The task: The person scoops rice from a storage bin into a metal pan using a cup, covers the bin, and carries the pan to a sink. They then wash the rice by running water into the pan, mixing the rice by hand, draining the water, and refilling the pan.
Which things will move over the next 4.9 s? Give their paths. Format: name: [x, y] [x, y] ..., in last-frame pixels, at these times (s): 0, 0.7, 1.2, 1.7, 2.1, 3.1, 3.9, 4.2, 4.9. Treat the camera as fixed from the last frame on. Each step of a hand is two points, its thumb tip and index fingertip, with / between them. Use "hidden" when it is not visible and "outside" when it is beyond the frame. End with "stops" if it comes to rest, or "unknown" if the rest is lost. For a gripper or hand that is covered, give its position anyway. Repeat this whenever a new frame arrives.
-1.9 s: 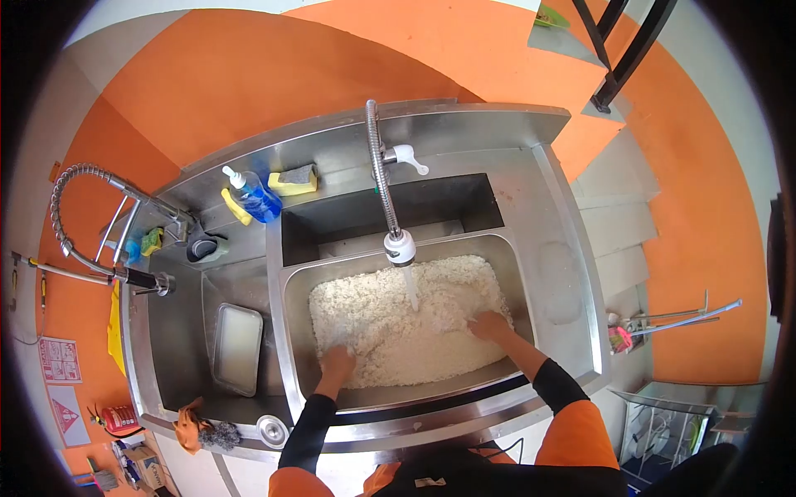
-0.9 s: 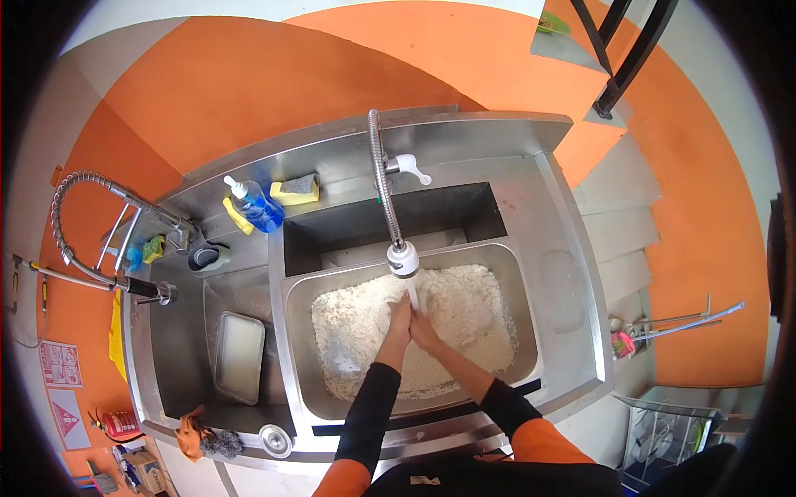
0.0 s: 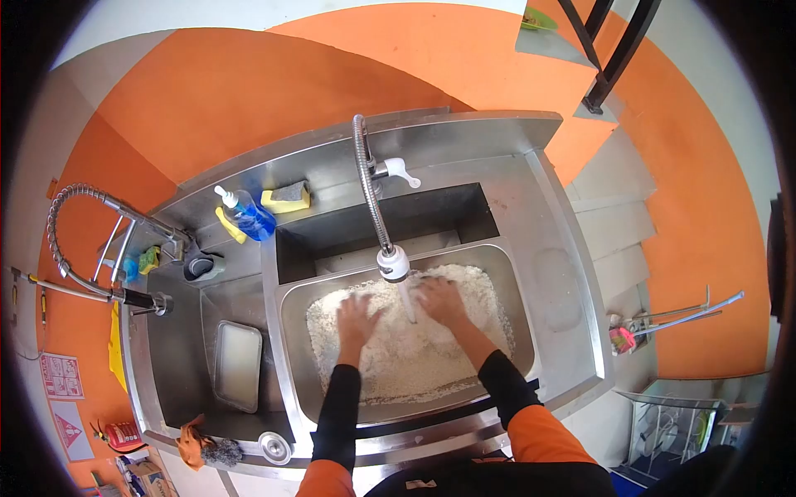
left hand: [378, 313]/[366, 297] [391, 369]/[392, 373] [403, 312]/[391, 296] [374, 373]/[362, 376] [401, 317]/[398, 315] [401, 352]/[402, 362] [366, 345]/[361, 334] [334, 391]/[334, 380] [390, 379]/[385, 364]
right hand: [420, 299]/[422, 287] [448, 344]/[451, 351] [410, 291]/[417, 282] [459, 361]/[461, 357] [406, 312]/[407, 303] [417, 350]/[415, 354] [352, 297]/[371, 288] [304, 323]/[311, 317] [424, 342]/[411, 324]

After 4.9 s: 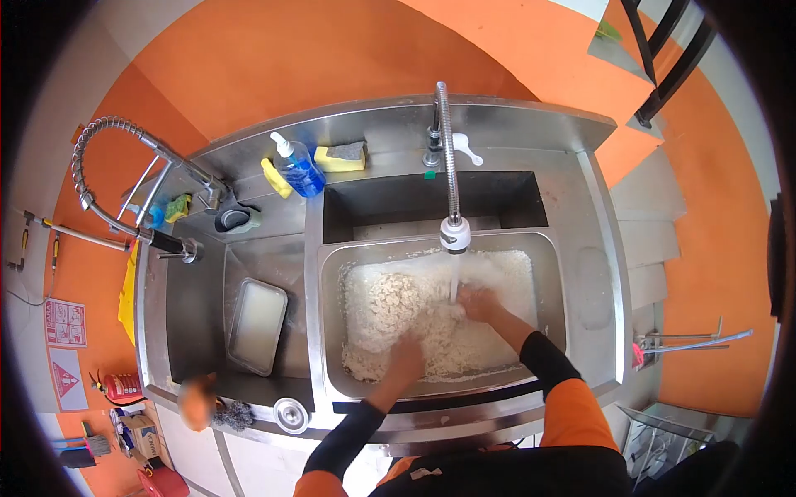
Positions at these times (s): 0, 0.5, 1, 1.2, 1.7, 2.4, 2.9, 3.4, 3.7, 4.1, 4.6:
left hand: [422, 355]/[418, 340] [479, 265]/[481, 269] [395, 304]/[378, 289] [386, 330]/[367, 325] [426, 317]/[425, 323] [412, 345]/[404, 346] [430, 294]/[425, 276] [390, 351]/[381, 344] [429, 324]/[434, 333] [426, 303]/[420, 282] [407, 346]/[406, 350]
right hand: [459, 323]/[448, 302] [479, 270]/[478, 264] [490, 288]/[499, 280] [500, 319]/[512, 320] [445, 312]/[442, 318] [472, 341]/[476, 348] [464, 280]/[467, 270] [494, 334]/[499, 344] [451, 314]/[448, 323] [474, 281]/[478, 269] [480, 340]/[480, 341]

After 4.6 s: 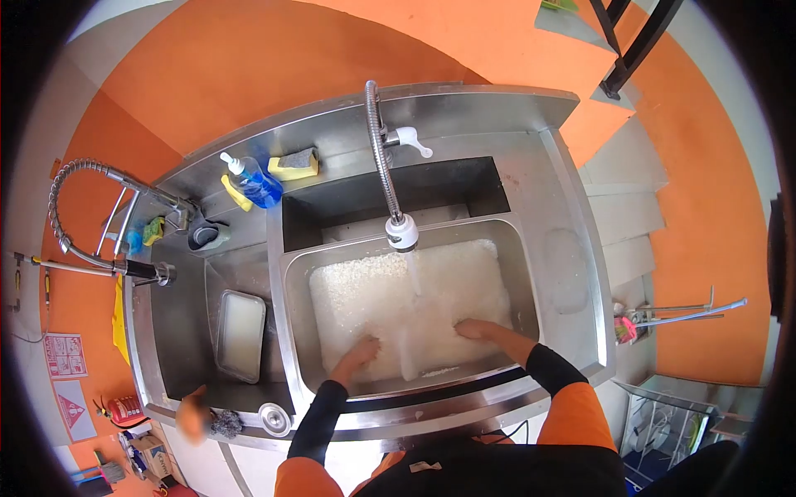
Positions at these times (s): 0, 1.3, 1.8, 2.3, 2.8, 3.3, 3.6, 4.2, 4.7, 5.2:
large metal pan of rice: [410, 308] [410, 308] [410, 308] [410, 308] [410, 308] [410, 308] [410, 308] [412, 307] [416, 313] [421, 323]
flexible faucet spout with white nozzle: [382, 165] [382, 165] [382, 165] [382, 165] [382, 165] [384, 145] [361, 146] [354, 145] stops
left hand: [381, 343]/[381, 347] [382, 324]/[377, 299] [396, 329]/[392, 312] [424, 245]/[427, 241] [413, 288]/[402, 273] [380, 224]/[360, 185] [339, 223]/[296, 190] [400, 247]/[388, 231] [402, 250]/[382, 247] [410, 257]/[379, 254]
right hand: [454, 331]/[455, 332] [441, 328]/[447, 310] [433, 318]/[432, 308] [422, 255]/[409, 255] [417, 257]/[413, 256] [424, 119]/[416, 120] [423, 180]/[421, 179] [481, 367]/[471, 370] [496, 374]/[484, 378] [513, 397]/[497, 401]

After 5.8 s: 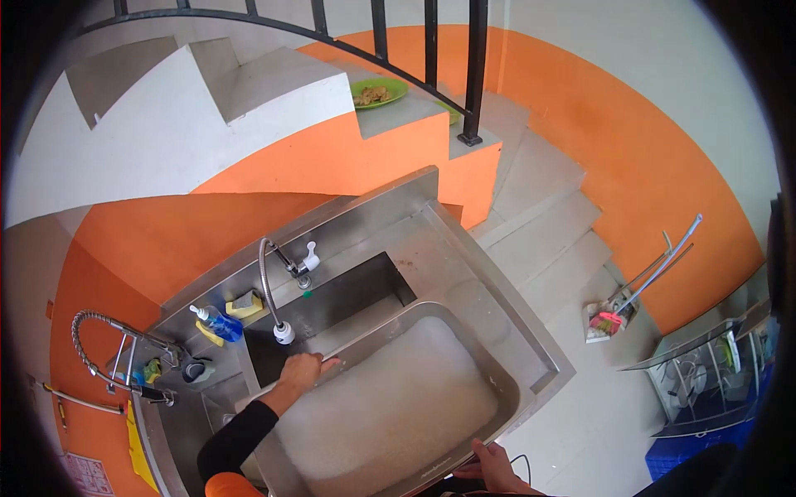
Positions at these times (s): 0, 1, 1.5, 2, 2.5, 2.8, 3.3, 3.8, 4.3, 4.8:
large metal pan of rice: [383, 404] [405, 428] [403, 432] [399, 435] [402, 441] [403, 446] [451, 418] [534, 383] [565, 363] [579, 347]
left hand: [338, 363]/[315, 367] [354, 401]/[331, 407] [358, 398]/[334, 406] [358, 402]/[335, 411] [292, 477]/[261, 470] outside [326, 492]/[341, 495] [408, 403]/[409, 411] [455, 351]/[454, 364] [456, 329]/[459, 341]
right hand: [476, 440]/[465, 446] [500, 467]/[492, 472] [560, 402]/[562, 403] [476, 370]/[490, 361] [487, 374]/[506, 369] [494, 374]/[512, 373] [570, 367]/[576, 374] [647, 373]/[647, 380] [669, 372]/[667, 375] [683, 353]/[682, 352]

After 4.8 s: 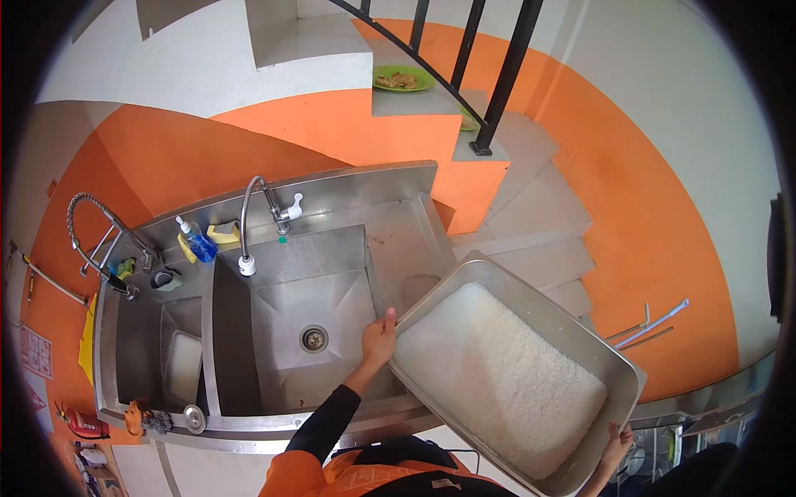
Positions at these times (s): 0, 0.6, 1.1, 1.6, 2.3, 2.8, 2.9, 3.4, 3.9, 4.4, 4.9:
left hand: [392, 310]/[395, 324] [382, 310]/[388, 323] [373, 313]/[383, 327] [367, 316]/[377, 331] [363, 319]/[372, 338] [360, 319]/[369, 322] stops
right hand: [614, 422]/[614, 422] [623, 409]/[625, 403] [632, 400]/[631, 390] [636, 394]/[637, 381] [640, 389]/[639, 379] stops

